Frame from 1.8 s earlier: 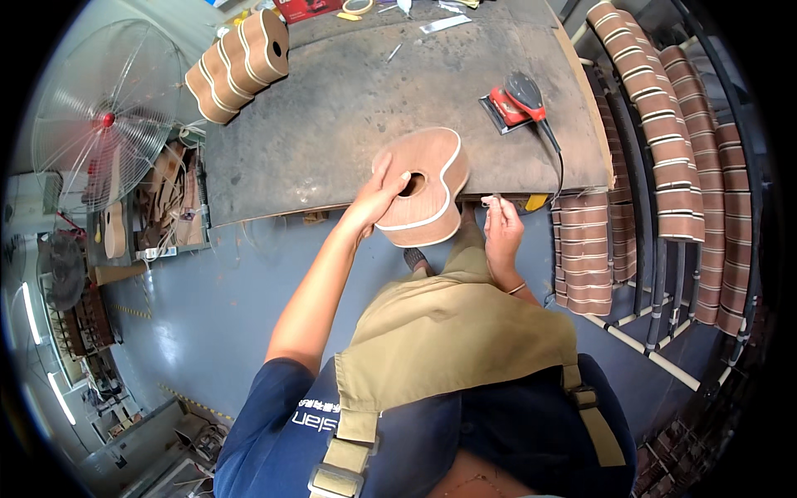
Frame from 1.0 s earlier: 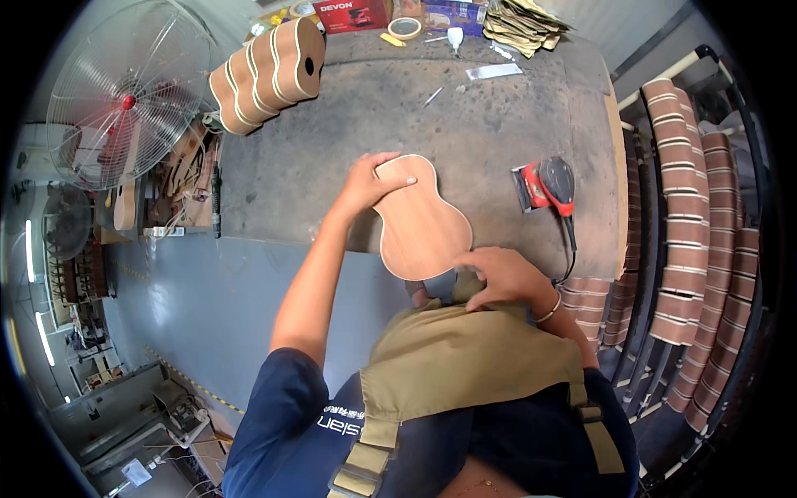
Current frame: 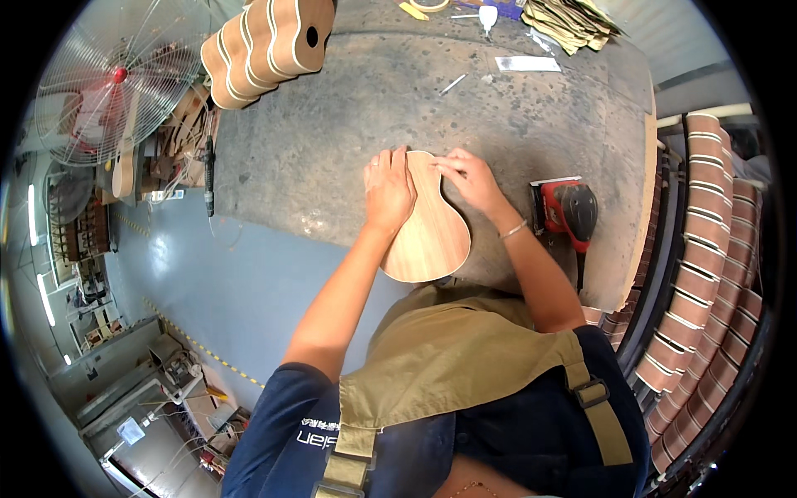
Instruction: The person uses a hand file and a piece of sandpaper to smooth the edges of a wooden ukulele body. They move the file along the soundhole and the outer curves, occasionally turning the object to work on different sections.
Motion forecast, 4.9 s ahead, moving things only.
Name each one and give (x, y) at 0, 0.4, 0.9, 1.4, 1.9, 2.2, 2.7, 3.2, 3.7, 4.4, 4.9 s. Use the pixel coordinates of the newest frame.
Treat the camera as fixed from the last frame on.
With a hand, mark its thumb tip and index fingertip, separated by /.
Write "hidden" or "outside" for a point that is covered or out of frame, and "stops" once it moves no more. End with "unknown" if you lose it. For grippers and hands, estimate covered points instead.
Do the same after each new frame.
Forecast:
wooden ukulele body: (425, 220) (423, 216) (421, 211) (438, 201) (434, 203) (435, 199) (440, 196) (439, 191) (529, 304) (644, 357) (652, 375)
thin flat metal file: (438, 164) (464, 224) (426, 280) (494, 166) (479, 168) (483, 218) (437, 244) (442, 294) hidden hidden hidden
left hand: (404, 164)/(403, 148) (408, 155)/(406, 143) (423, 150)/(414, 131) (409, 231)/(370, 207) (429, 238)/(395, 197) (429, 230)/(396, 194) (432, 222)/(403, 191) (443, 243)/(410, 173) (509, 331)/(517, 275) (372, 227)/(372, 215) (330, 75)/(287, 56)
right hand: (440, 171)/(431, 164) (466, 231)/(458, 224) (419, 287)/(414, 281) (488, 169)/(483, 161) (478, 176)/(471, 171) (482, 222)/(483, 213) (437, 249)/(434, 239) (423, 301)/(443, 288) (481, 364)/(511, 344) (649, 380)/(641, 375) (652, 377)/(656, 392)

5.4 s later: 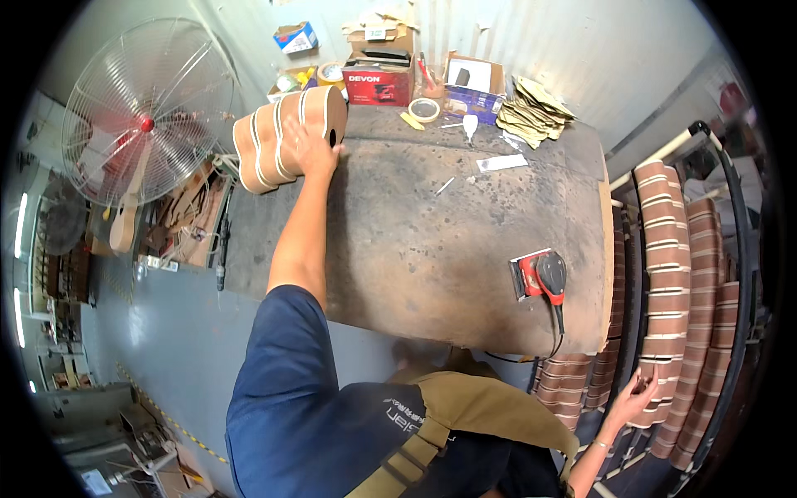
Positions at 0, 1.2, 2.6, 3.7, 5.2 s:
wooden ukulele body: (324, 122) (432, 345) (441, 326) (446, 315) (444, 323)
thin flat metal file: hidden hidden (433, 285) (435, 323) (452, 315)
left hand: (338, 148)/(310, 124) (422, 377)/(401, 338) (419, 283)/(420, 285) (406, 317)/(418, 314) (431, 317)/(437, 313)
right hand: (641, 371)/(656, 365) (418, 344)/(444, 302) (447, 286)/(446, 285) (452, 326)/(446, 317) (471, 321)/(467, 312)

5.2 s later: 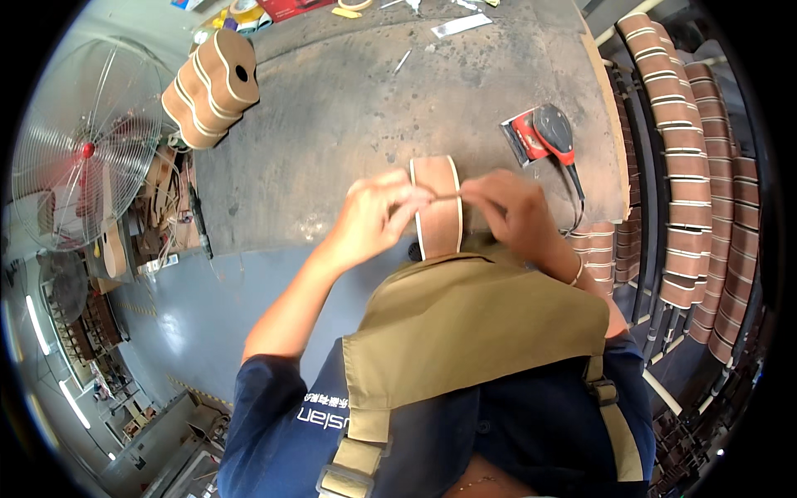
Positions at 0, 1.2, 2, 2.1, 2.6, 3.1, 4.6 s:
wooden ukulele body: (436, 208) (437, 197) (438, 220) (444, 224) (414, 204) (447, 247) (446, 230)
thin flat metal file: (446, 197) (448, 220) (472, 203) (474, 201) (488, 192) (421, 214) (441, 264)
left hand: (422, 205)/(428, 199) (424, 230)/(442, 217) (418, 277)/(438, 264) (430, 246)/(459, 233) (407, 251)/(375, 222) (451, 296)/(419, 274) (415, 273)/(427, 266)
right hand: (471, 200)/(463, 190) (479, 245)/(464, 217) (476, 304)/(457, 292) (479, 304)/(461, 292) (500, 216)/(496, 202) (445, 228)/(442, 221) (465, 271)/(455, 263)

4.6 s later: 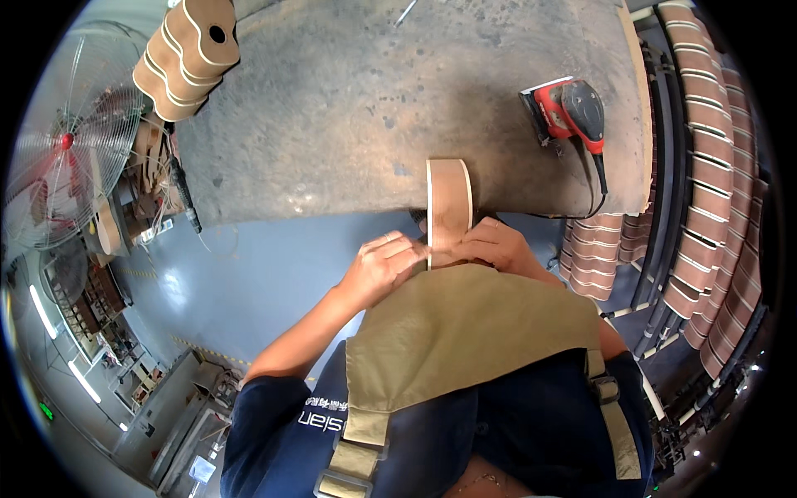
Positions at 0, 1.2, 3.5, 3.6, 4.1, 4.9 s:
wooden ukulele body: (450, 212) (445, 210) (435, 211) stops
thin flat metal file: (442, 250) (449, 158) (477, 163) (475, 162) (468, 185) (415, 162)
left hand: (413, 257)/(426, 250) (423, 161)/(431, 160) (428, 242)/(411, 189) (433, 246)/(411, 189) (444, 268)/(411, 206) (395, 170)/(400, 167)
right hand: (468, 260)/(458, 251) (477, 164)/(462, 155) (470, 178)/(472, 170) (468, 180)/(471, 173) (469, 199)/(470, 191) (433, 163)/(431, 159)

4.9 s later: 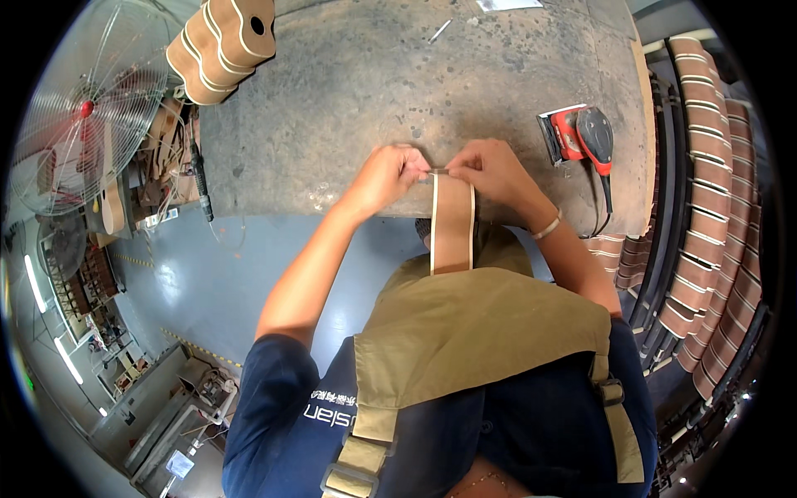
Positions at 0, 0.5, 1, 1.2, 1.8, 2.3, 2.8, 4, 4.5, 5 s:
wooden ukulele body: (452, 224) (451, 218) (451, 214) (452, 210) (452, 205) (451, 215) (443, 218) (447, 202) (450, 203) (456, 201)
thin flat metal file: (438, 171) (445, 183) (440, 260) (445, 231) (442, 224) (456, 208) (454, 165) (458, 217) (465, 159) (468, 253)
left hand: (419, 176)/(423, 174) (411, 188)/(420, 186) (411, 259)/(419, 257) (411, 236)/(420, 235) (416, 228)/(422, 226) (431, 216)/(435, 213) (436, 167)/(442, 165) (443, 223)/(445, 224) (447, 167)/(451, 167) (445, 252)/(447, 254)
right hand: (456, 173)/(453, 170) (460, 194)/(451, 183) (453, 270)/(453, 263) (456, 239)/(453, 232) (456, 232)/(449, 224) (476, 213)/(472, 207) (478, 172)/(464, 160) (486, 225)/(466, 215) (495, 175)/(477, 162) (483, 266)/(471, 249)

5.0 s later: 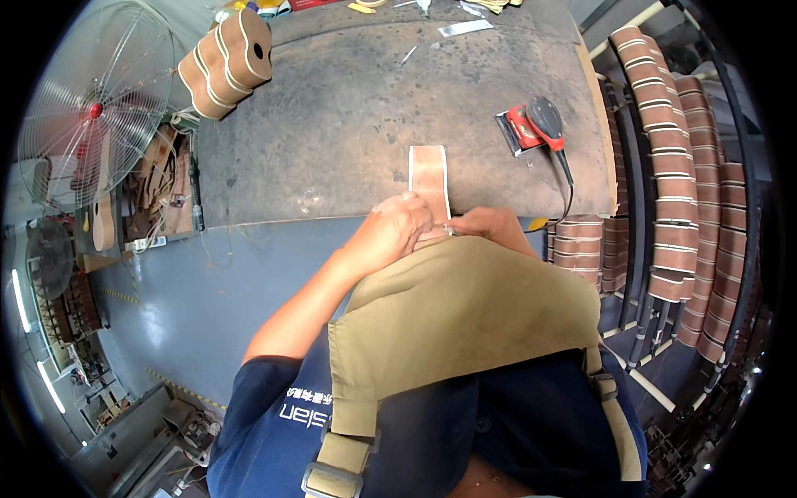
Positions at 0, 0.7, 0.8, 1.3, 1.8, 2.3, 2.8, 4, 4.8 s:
wooden ukulele body: (430, 193) (442, 215) (430, 185) (440, 223) (442, 196) (443, 198) (442, 200) (443, 184) (438, 184)
thin flat metal file: (443, 228) (507, 208) (507, 198) (418, 170) (453, 125) (424, 148) (426, 154) (438, 216) (448, 135)
left hand: (422, 229)/(424, 230) (410, 194)/(420, 176) (398, 214)/(386, 178) (443, 259)/(420, 238) (445, 231)/(423, 161) (400, 141)/(382, 108) (406, 158)/(416, 156) (410, 229)/(434, 212) (436, 134)/(436, 134)
right hand: (459, 239)/(446, 225) (515, 225)/(517, 206) (514, 216)/(515, 198) (441, 177)/(435, 169) (467, 135)/(468, 129) (443, 146)/(441, 147) (442, 155)/(440, 155) (463, 235)/(450, 213) (464, 135)/(458, 131)

